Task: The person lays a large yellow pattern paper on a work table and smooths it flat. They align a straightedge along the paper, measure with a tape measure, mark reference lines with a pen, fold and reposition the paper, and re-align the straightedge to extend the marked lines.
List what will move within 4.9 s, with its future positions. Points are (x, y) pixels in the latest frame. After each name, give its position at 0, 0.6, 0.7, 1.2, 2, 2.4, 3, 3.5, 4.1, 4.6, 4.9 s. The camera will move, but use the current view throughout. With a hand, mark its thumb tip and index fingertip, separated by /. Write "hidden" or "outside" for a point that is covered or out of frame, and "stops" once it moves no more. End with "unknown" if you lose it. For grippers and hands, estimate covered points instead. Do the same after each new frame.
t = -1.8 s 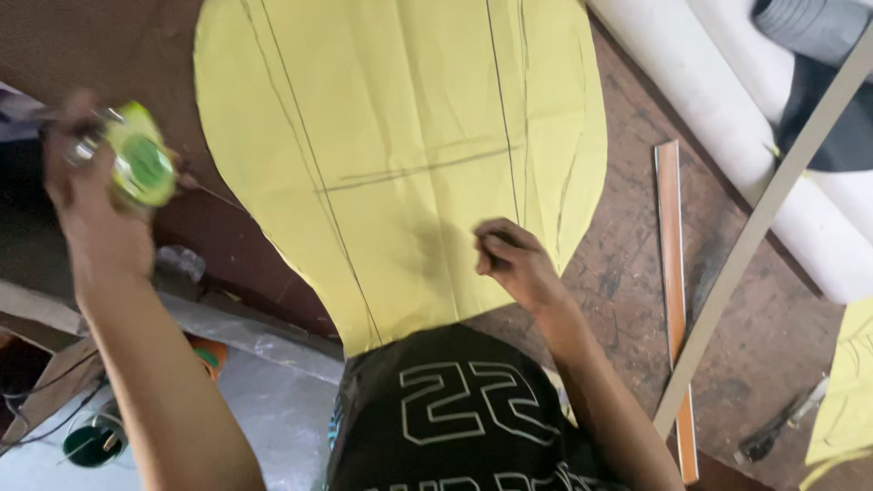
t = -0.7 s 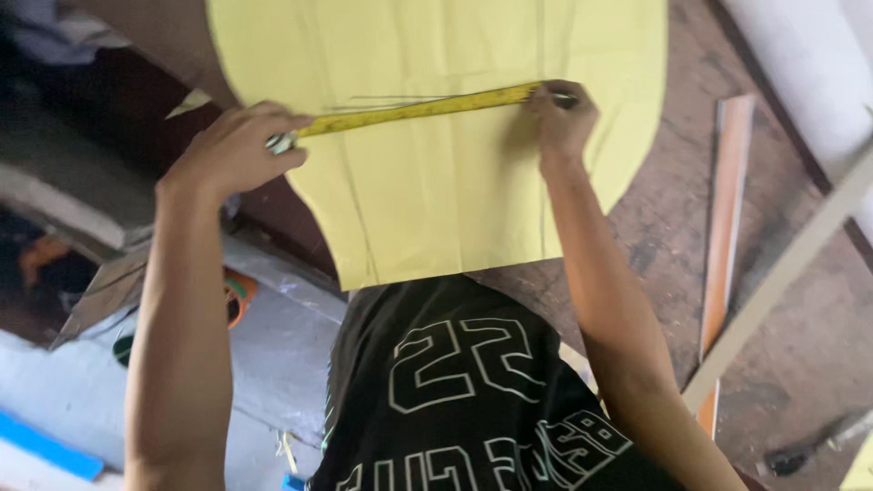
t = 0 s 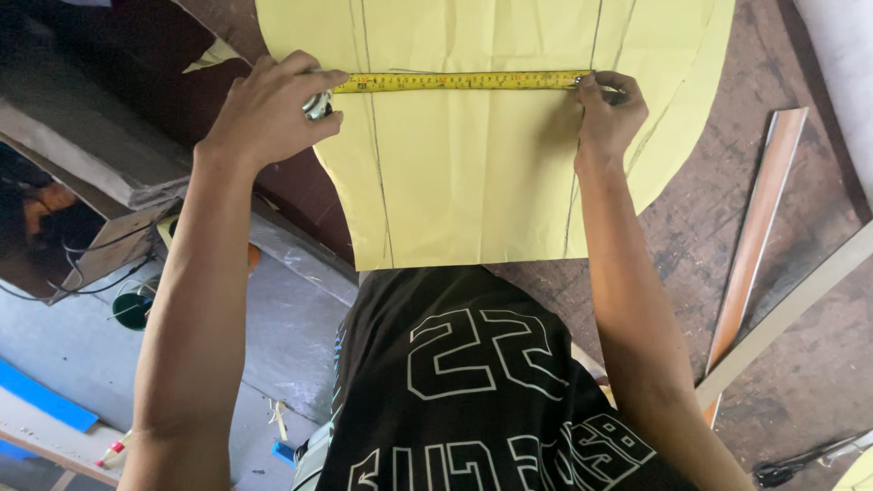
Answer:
green and chrome tape measure: (316, 104) (324, 141) (326, 139) (327, 136) (326, 140) (325, 138) (329, 136) (330, 135) (319, 137) stops
dark marking pen: (611, 93) (635, 182) (630, 183) (629, 178) (628, 179) (626, 176) (626, 177) (641, 179) (618, 175) (612, 144) (607, 137)
left hand: (333, 121)/(338, 75) (343, 156)/(345, 114) (344, 156)/(347, 113) (344, 154)/(350, 112) (344, 154)/(346, 112) (346, 153)/(348, 111) (345, 151)/(350, 110) (346, 149)/(352, 109) (337, 152)/(340, 111) stops
right hand: (585, 70)/(592, 71) (622, 168)/(629, 158) (618, 173)/(626, 161) (615, 168)/(626, 156) (618, 166)/(628, 154) (617, 165)/(626, 153) (616, 166)/(626, 153) (619, 167)/(634, 167) (660, 144)/(620, 168) (610, 146)/(607, 138) (605, 136)/(605, 129)

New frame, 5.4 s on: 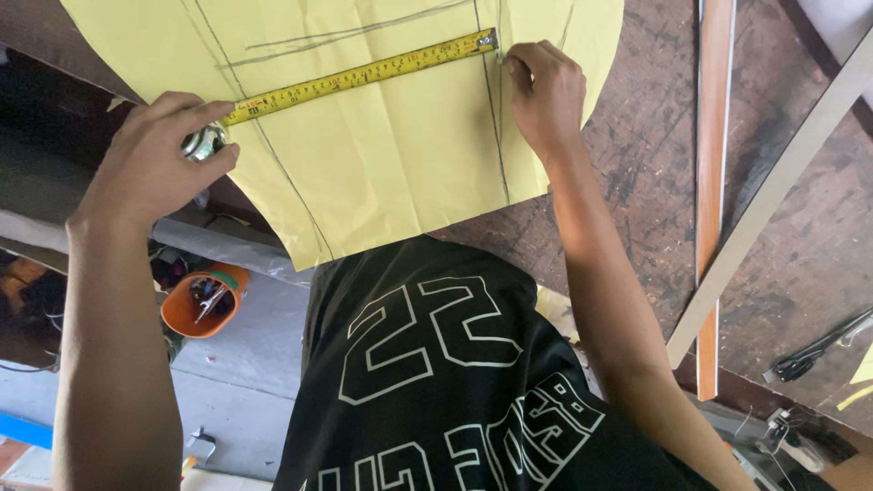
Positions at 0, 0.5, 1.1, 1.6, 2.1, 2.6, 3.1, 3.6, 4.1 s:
green and chrome tape measure: (203, 142) (129, 61) outside outside outside outside outside outside outside
dark marking pen: (520, 65) (528, 76) (544, 80) (545, 17) outside outside (597, 10) hidden hidden
orange wood-grain straightedge: (711, 184) (711, 184) (711, 184) (711, 184) (711, 184) (711, 184) (711, 184) (706, 202) (690, 160)
left hand: (231, 155)/(222, 108) (167, 74)/(156, 20) outside outside outside outside outside outside (441, 108)/(438, 66)
right hand: (517, 57)/(513, 53) (525, 72)/(523, 65) (537, 72)/(534, 65) (532, 8)/(530, 3) outside outside outside (689, 190)/(720, 177) (677, 178)/(707, 166)

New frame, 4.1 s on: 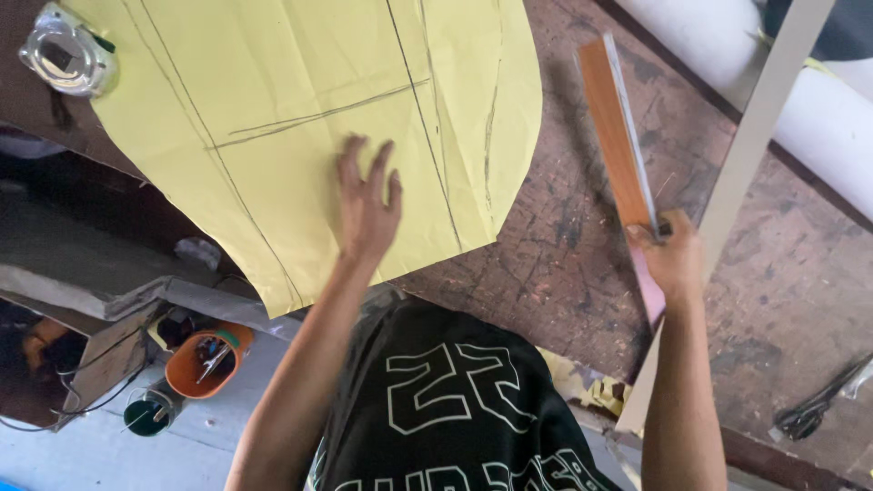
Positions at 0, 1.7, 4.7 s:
orange wood-grain straightedge: (636, 211) (431, 157) (414, 113)
left hand: (398, 173)/(392, 140) (371, 18)/outside (387, 25)/outside
right hand: (629, 228)/(656, 217) (463, 323)/(486, 283) unknown

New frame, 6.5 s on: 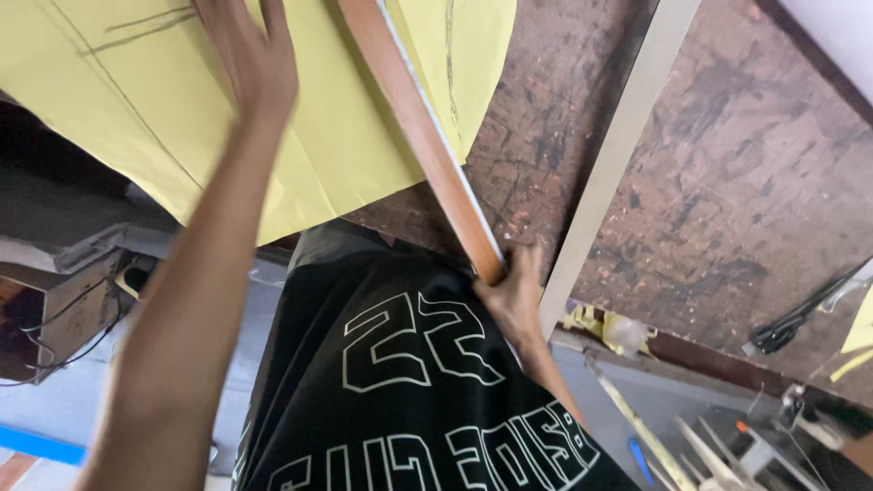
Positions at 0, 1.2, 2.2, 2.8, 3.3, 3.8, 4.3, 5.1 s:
green and chrome tape measure: hidden hidden hidden outside outside outside (171, 241) (206, 238)
yellow pattern paper with sketched lines: (259, 61) (259, 61) (248, 24) (190, 6) (190, 6) (190, 6) (190, 6) outside
dark marking pen: hidden (571, 169) hidden (532, 71) (539, 185) (509, 178) (375, 124) outside
orange wood-grain straightedge: (416, 116) (728, 49) stops
left hand: (278, 26)/outside (413, 180)/(396, 133) (216, 181)/(155, 167) outside outside outside (205, 254)/(168, 179) (192, 198)/(205, 187)
right hand: (482, 279)/(507, 249) (566, 185)/(577, 151) (469, 11)/outside (513, 53)/(524, 30) (529, 170)/(534, 157) (491, 156)/(498, 139) (365, 133)/(366, 105) outside

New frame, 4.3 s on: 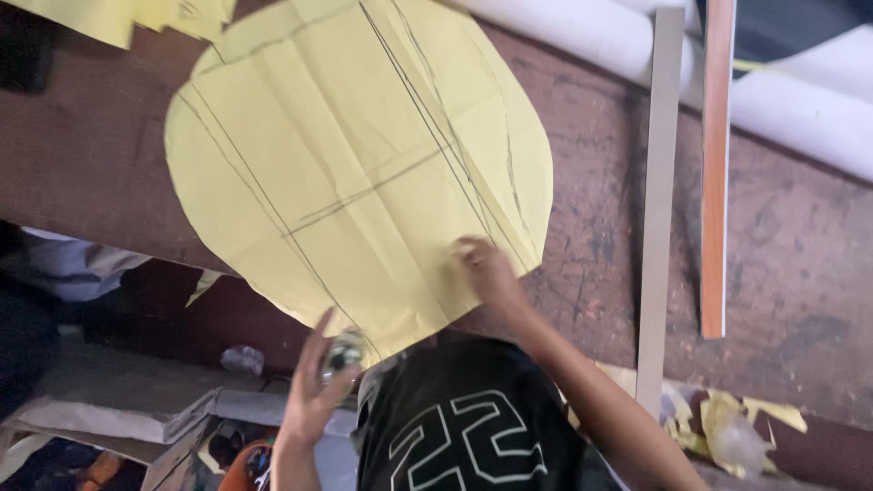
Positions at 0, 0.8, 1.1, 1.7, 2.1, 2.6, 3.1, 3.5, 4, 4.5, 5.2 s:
green and chrome tape measure: (342, 355) (340, 364) (351, 385) (405, 352) (422, 397) (477, 347) (408, 307) stops
yellow pattern paper with sketched lines: (366, 177) (369, 183) (340, 215) (395, 99) (448, 201) stops
dark marking pen: (467, 252) (548, 125) (489, 129) (501, 192) (509, 237) (503, 320) (553, 139) (551, 146) (598, 157) stops
left hand: (359, 366)/(330, 312) (327, 333)/(333, 324) (334, 350)/(338, 342) (402, 321)/(365, 309) (419, 370)/(412, 356) (502, 359)/(459, 345) (412, 303)/(404, 304) stops
right hand: (460, 260)/(458, 240) (494, 148)/(536, 123) (482, 145)/(484, 124) (553, 37)/outside (493, 244)/(489, 222) (490, 345)/(493, 340) (529, 139)/(532, 133) (531, 146)/(533, 140) (581, 146)/(578, 144) (578, 145)/(574, 146) (578, 151)/(575, 152)

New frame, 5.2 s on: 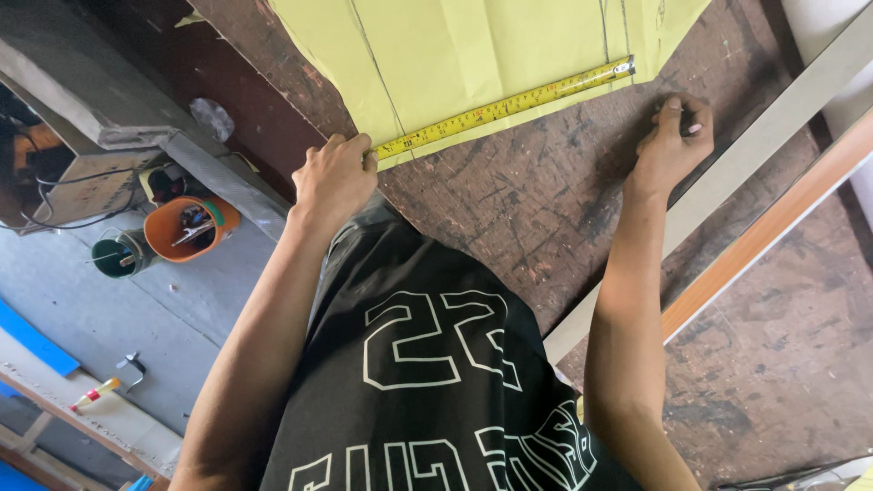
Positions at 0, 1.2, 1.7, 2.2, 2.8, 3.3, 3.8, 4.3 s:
green and chrome tape measure: (367, 158) (286, 177) outside outside stops
yellow pattern paper with sketched lines: (477, 48) (477, 48) outside outside outside outside hidden (504, 141)
dark marking pen: (687, 123) (686, 120) (648, 74) (643, 119) (553, 212) (582, 243) (612, 274) (642, 306)
left hand: (371, 157)/(367, 150) (324, 148)/(280, 120) outside outside outside unknown
right hand: (674, 100)/(669, 99) (670, 101)/(668, 100) (620, 71)/(657, 60) (623, 109)/(627, 110) (538, 183)/(576, 187) (681, 221)/(783, 184) outside (601, 307)/(649, 257)

